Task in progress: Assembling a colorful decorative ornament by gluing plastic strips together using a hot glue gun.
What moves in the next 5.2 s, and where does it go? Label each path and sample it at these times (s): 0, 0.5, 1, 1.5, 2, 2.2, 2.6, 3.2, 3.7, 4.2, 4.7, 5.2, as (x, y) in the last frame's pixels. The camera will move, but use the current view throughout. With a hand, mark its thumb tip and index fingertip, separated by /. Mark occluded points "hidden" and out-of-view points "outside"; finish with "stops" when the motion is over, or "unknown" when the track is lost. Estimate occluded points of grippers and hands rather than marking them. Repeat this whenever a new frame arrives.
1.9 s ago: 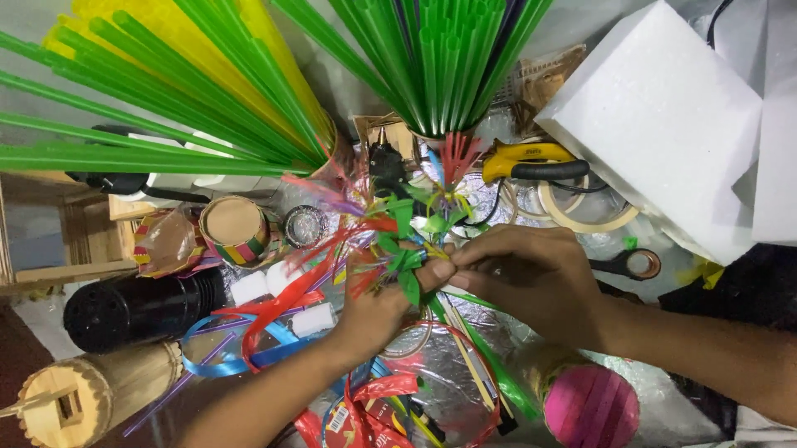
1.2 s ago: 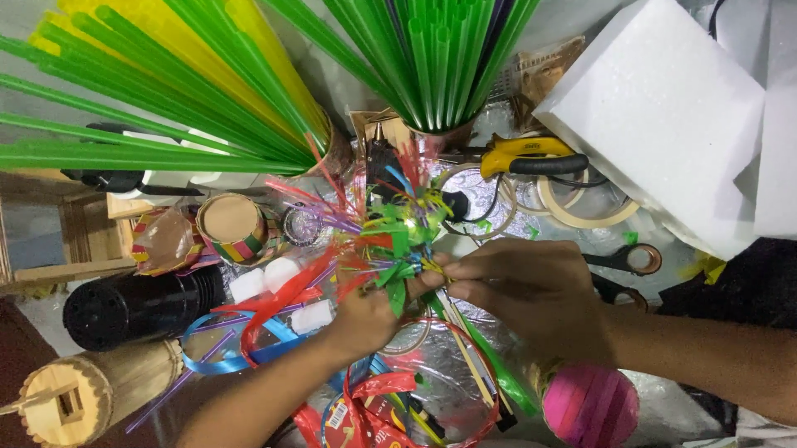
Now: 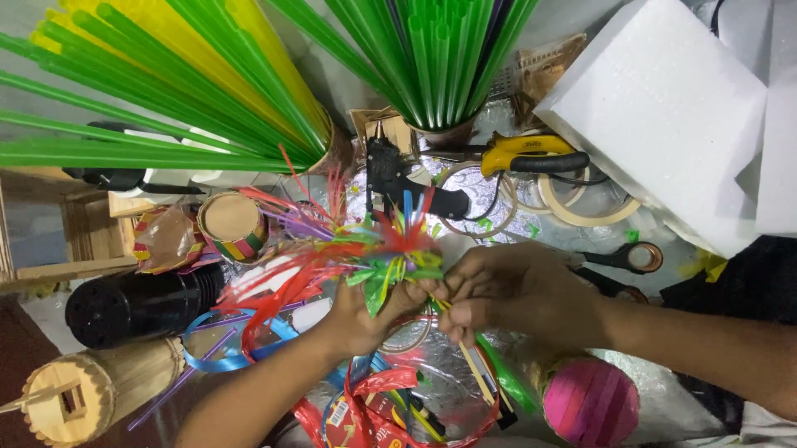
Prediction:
colorful plastic flower bouquet with green leaves: (371, 259) (384, 243) (399, 222) (398, 219) (436, 224) (459, 225) (475, 219) (489, 213) (483, 213) (490, 212) (478, 231) (462, 267)
small red plastic flower sprig: (403, 245) (434, 234) (430, 227) (391, 285) (439, 289) (477, 277) (496, 240) (504, 246) (486, 258) (494, 257) (516, 265) (455, 323)
left hand: (418, 287)/(434, 280) (436, 285)/(454, 277) (445, 276)/(451, 262) (427, 289)/(452, 276) (437, 287)/(451, 301) (463, 289)/(471, 272) (468, 289)/(474, 272) (474, 296)/(476, 267) (470, 299)/(468, 281) (474, 302)/(470, 281) (471, 300)/(473, 288) (460, 300)/(460, 270)
right hand: (453, 316)/(450, 314) (456, 303)/(464, 313) (454, 295)/(461, 297) (451, 294)/(463, 291) (460, 287)/(454, 258) (466, 282)/(456, 272) (471, 273)/(474, 281) (485, 264)/(466, 259) (481, 272)/(466, 253) (490, 268)/(471, 253) (506, 356)/(459, 276) (466, 292)/(467, 274)

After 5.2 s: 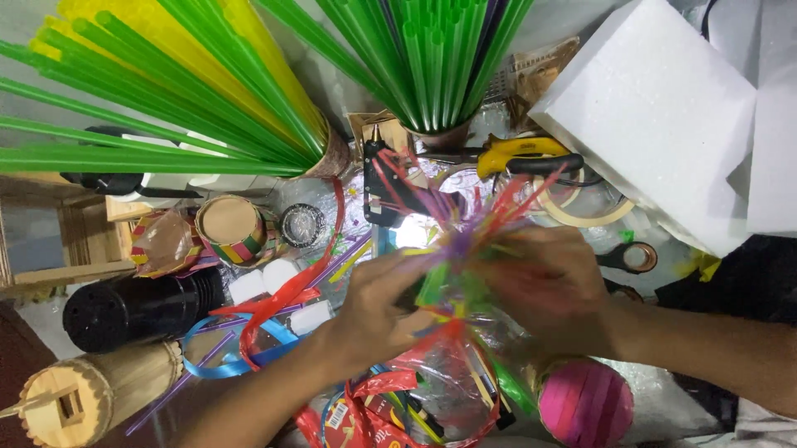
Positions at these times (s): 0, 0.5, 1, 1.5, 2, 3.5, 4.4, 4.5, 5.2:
colorful plastic flower bouquet with green leaves: (458, 268) (432, 260) (421, 254) (390, 226) (387, 219) (378, 231) (291, 183) (270, 190) (191, 250)
small red plastic flower sprig: (452, 324) (415, 297) (398, 285) (363, 236) (360, 230) (382, 219) (456, 220) (450, 163) (462, 231)
left hand: (457, 300)/(457, 271) (438, 297)/(440, 255) (436, 278)/(454, 251) (424, 257)/(399, 290) (423, 255)/(382, 297) (432, 272)/(420, 258) (359, 247)/(370, 232) (338, 249)/(349, 238) (293, 322)/(308, 303)
right hand: (463, 292)/(464, 274) (463, 278)/(520, 296) (451, 279)/(456, 269) (457, 275)/(452, 254) (464, 268)/(451, 264) (461, 282)/(449, 278) (464, 257)/(464, 244) (463, 252)/(461, 239) (456, 269)/(456, 243)

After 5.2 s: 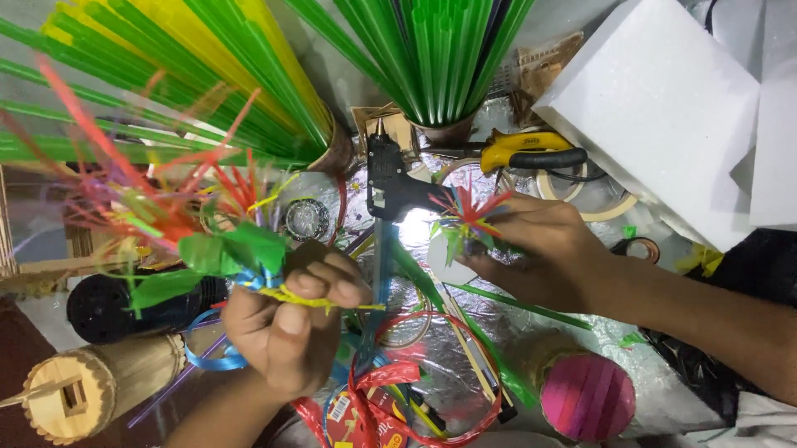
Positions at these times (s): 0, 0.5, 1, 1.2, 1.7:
colorful plastic flower bouquet with green leaves: (199, 236) (170, 213) (277, 165) (230, 174) (64, 169)
small red plastic flower sprig: (467, 224) (458, 216) (444, 207) (475, 213) (473, 269)
black hot glue gun: (397, 190) (397, 190) (397, 190) (397, 193) (381, 221)
left hand: (299, 310)/(315, 292) (263, 306)/(281, 286) (333, 271)/(339, 251) (308, 276)/(314, 265) (203, 280)/(208, 262)
right hand: (461, 261)/(461, 235) (469, 251)/(450, 234) (436, 218)/(411, 162) (420, 217)/(411, 164) (412, 245)/(404, 190)

